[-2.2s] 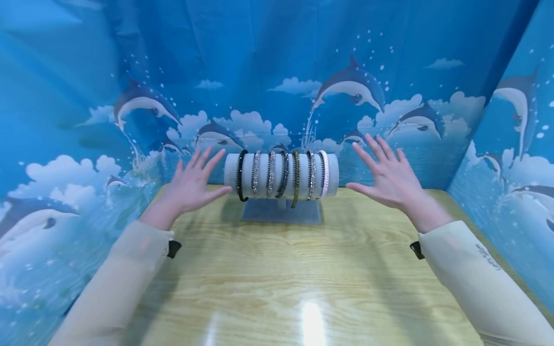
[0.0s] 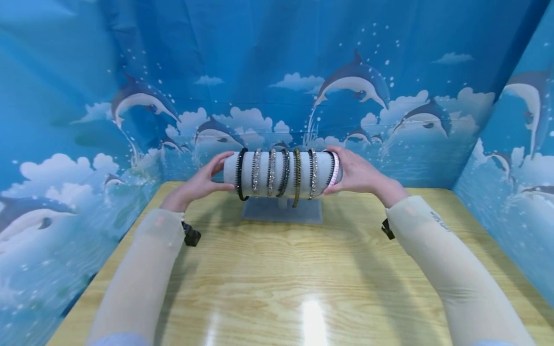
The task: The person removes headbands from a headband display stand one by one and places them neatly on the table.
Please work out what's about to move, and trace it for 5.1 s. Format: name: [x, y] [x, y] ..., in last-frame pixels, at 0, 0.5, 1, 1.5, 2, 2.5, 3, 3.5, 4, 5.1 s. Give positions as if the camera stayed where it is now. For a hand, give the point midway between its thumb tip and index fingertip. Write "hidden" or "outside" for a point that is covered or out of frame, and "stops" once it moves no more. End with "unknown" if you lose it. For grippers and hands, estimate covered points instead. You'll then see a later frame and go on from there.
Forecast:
white headband: [334, 172] [337, 171] [336, 170] [338, 171] [340, 171] [343, 173] [343, 173] [347, 176] [347, 179] [355, 186]
right hand: [324, 170] [329, 163] [327, 165] [327, 167] [329, 168] [334, 170] [333, 171] [335, 173] [336, 177] [356, 188]

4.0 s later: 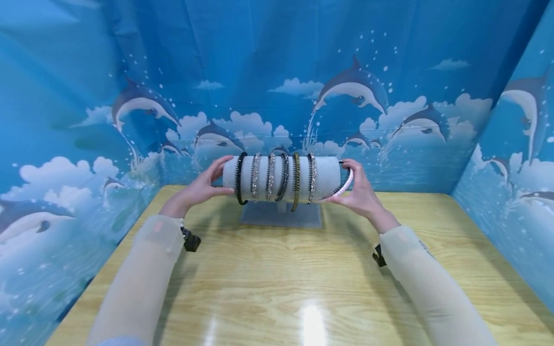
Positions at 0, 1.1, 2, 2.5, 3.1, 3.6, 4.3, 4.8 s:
white headband: [346, 183] [354, 190] [384, 220] [377, 221] [376, 220] [371, 220] [366, 219] [358, 224]
right hand: [335, 181] [355, 192] [384, 220] [375, 216] [378, 207] [380, 207] [373, 199] [362, 203]

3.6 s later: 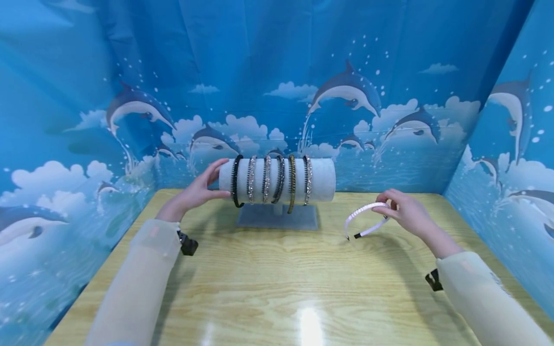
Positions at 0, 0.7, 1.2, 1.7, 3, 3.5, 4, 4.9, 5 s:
white headband: [366, 220] [361, 219] [353, 224] [351, 232] [350, 232] [347, 230] [349, 223] [347, 216] [347, 216]
right hand: [375, 207] [368, 200] [357, 203] [352, 215] [355, 254] [362, 250] [364, 241] [360, 213] [356, 202]

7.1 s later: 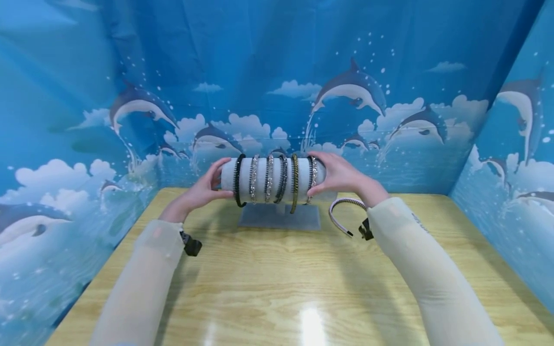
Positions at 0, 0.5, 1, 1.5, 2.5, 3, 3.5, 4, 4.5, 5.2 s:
black headband with silver rhinestones: [313, 178] [322, 178] [329, 178] [339, 179] [346, 186] [360, 197] [404, 203] [430, 213] [429, 221] [403, 215]
right hand: [307, 172] [315, 172] [323, 172] [333, 173] [345, 181] [368, 191] [413, 198] [434, 207] [426, 213] [394, 202]

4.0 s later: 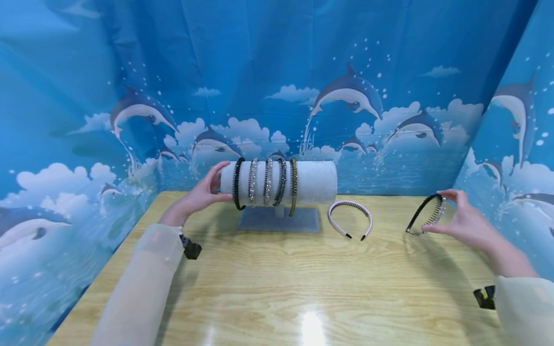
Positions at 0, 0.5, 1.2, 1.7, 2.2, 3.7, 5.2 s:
black headband with silver rhinestones: [428, 214] [425, 223] [401, 216] [401, 224] [402, 228] [406, 232] [395, 219]
right hand: [431, 209] [424, 215] [392, 204] [384, 209] [385, 217] [419, 256] [391, 235]

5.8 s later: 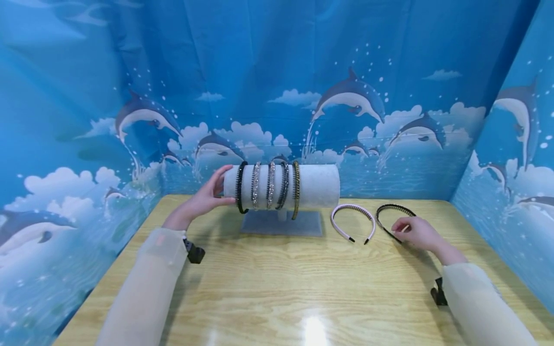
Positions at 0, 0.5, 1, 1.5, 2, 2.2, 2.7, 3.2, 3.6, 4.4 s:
gold beaded headband: [297, 188] [297, 188] [297, 188] [297, 188] [297, 188] [297, 188] [297, 186] [297, 186] [305, 186] [335, 186]
right hand: [393, 233] [359, 181] [309, 170] [293, 172] [293, 176] [293, 178] [293, 178] [292, 179] [300, 179] [330, 180]

